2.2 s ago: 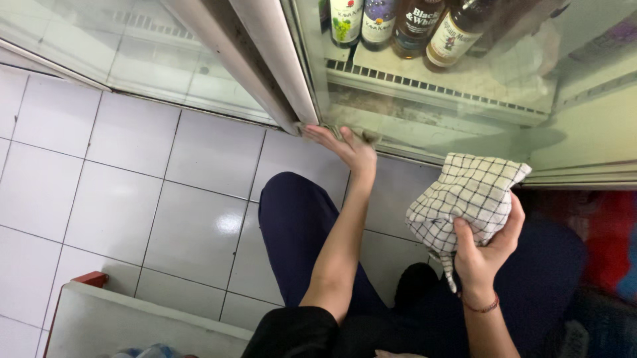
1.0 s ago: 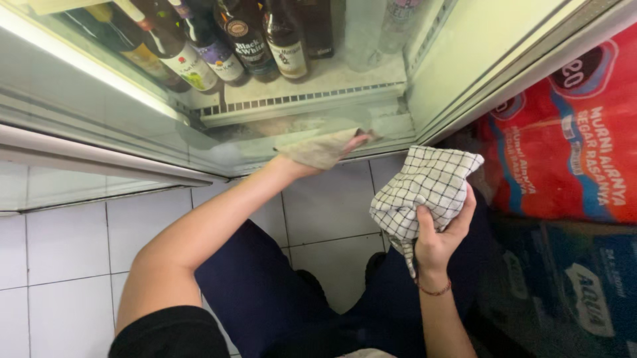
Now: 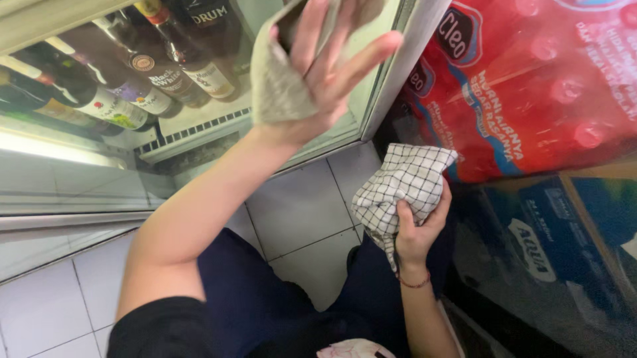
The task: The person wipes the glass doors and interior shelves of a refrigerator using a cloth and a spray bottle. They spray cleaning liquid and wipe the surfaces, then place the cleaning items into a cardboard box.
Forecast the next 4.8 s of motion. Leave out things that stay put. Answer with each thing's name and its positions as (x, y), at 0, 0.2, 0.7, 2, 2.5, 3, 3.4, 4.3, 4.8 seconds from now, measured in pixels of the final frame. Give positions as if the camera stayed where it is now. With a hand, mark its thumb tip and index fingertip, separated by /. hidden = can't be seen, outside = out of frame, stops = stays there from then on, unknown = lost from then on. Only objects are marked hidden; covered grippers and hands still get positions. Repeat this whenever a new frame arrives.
white checkered cloth: (402, 189) (400, 188) (382, 191) (282, 206) (252, 222) (219, 230) (199, 237) (32, 210) (17, 214)
beige cloth: (289, 70) (382, 78) (297, 165) (197, 199) (33, 209) (183, 232) (192, 233) (220, 235) (258, 222)
left hand: (326, 73)/(366, 63) (404, 73)/(451, 77) (314, 164)/(329, 150) (194, 187)/(164, 197) (59, 183)/outside (169, 228)/(149, 226) (141, 288)/(96, 271) (112, 203)/(44, 199) (95, 195)/(40, 202)
right hand: (401, 202)/(434, 175) (399, 202)/(432, 177) (384, 204)/(410, 175) (286, 217)/(294, 183) (258, 234)/(259, 201) (229, 237)/(227, 211) (203, 234)/(204, 223) (225, 216)/(219, 183) (263, 193)/(255, 173)

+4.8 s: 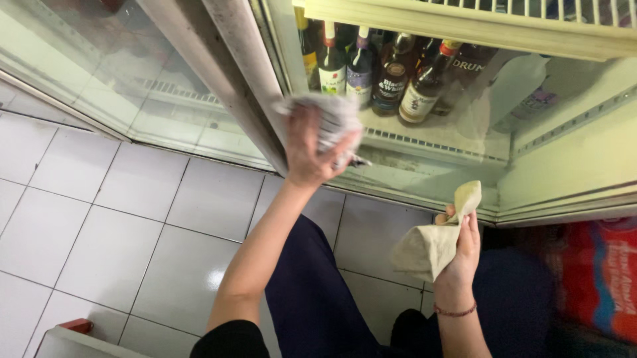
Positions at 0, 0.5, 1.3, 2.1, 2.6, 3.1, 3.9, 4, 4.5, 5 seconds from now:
white checkered cloth: (326, 124) (419, 145) (617, 166) (455, 215) (518, 181) (427, 151) (425, 136) (398, 179) (286, 101) (315, 182)
beige cloth: (436, 237) (461, 243) (519, 276) (543, 305) (508, 280) (460, 259) (426, 224) (435, 219) (376, 198) (368, 199)
left hand: (365, 142)/(366, 129) (422, 165)/(446, 159) (579, 193)/(618, 196) (463, 231)/(485, 230) (495, 205)/(518, 203) (424, 184)/(440, 178) (419, 166)/(437, 170) (396, 192)/(414, 192) (325, 139)/(322, 125) (323, 177)/(298, 179)
right hand: (464, 217)/(461, 198) (491, 230)/(480, 212) (565, 275)/(533, 261) (586, 312)/(554, 290) (545, 281)/(511, 270) (489, 251)/(463, 244) (461, 218)/(435, 202) (465, 214)/(443, 197) (397, 186)/(390, 160) (382, 190)/(378, 168)

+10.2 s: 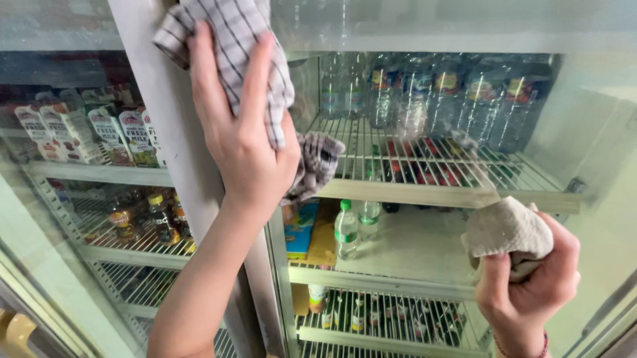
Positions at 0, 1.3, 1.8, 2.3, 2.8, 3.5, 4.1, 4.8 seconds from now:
white checkered cloth: (244, 75) outside outside (605, 319) outside outside outside outside
beige cloth: (506, 233) outside outside outside outside outside outside outside
left hand: (290, 109)/(290, 73) outside outside outside/(624, 348) outside outside outside outside
right hand: (501, 239)/(535, 219) outside outside outside outside outside outside outside

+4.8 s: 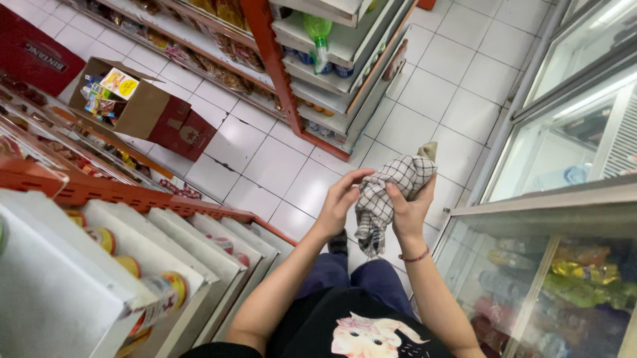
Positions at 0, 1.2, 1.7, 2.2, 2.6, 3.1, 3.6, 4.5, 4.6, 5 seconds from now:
white checkered cloth: (388, 194) (377, 63) (342, 80) (265, 60) (164, 6) outside outside outside outside outside
beige cloth: (427, 152) (383, 24) (335, 40) (243, 15) outside outside outside outside outside outside
green spray bottle: (317, 32) (325, 31) (290, 79) (183, 6) outside outside outside outside outside outside
left hand: (358, 189)/(369, 171) (326, 74)/(331, 76) (299, 91)/(298, 100) (217, 40)/(211, 53) outside/(31, 3) outside outside outside outside outside
right hand: (389, 184)/(417, 161) (373, 53)/(380, 33) (335, 70)/(333, 49) (253, 46)/(246, 30) outside outside outside outside outside outside

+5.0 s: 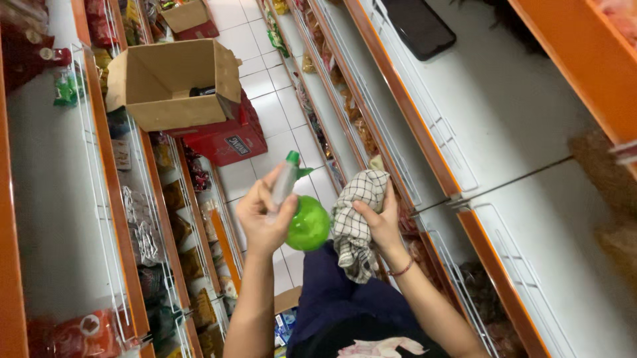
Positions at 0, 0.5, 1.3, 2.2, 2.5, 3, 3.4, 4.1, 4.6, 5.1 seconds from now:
white checkered cloth: (358, 217) (259, 103) outside outside outside (86, 21) outside outside outside outside
beige cloth: (376, 164) (272, 53) hidden hidden hidden hidden hidden hidden outside outside
green spray bottle: (302, 213) (180, 94) outside outside outside outside outside outside outside outside
left hand: (295, 193)/(274, 209) (149, 63)/(150, 73) outside outside outside outside outside outside outside unknown
right hand: (355, 201)/(372, 170) (253, 86)/(272, 62) outside outside outside outside outside outside outside outside

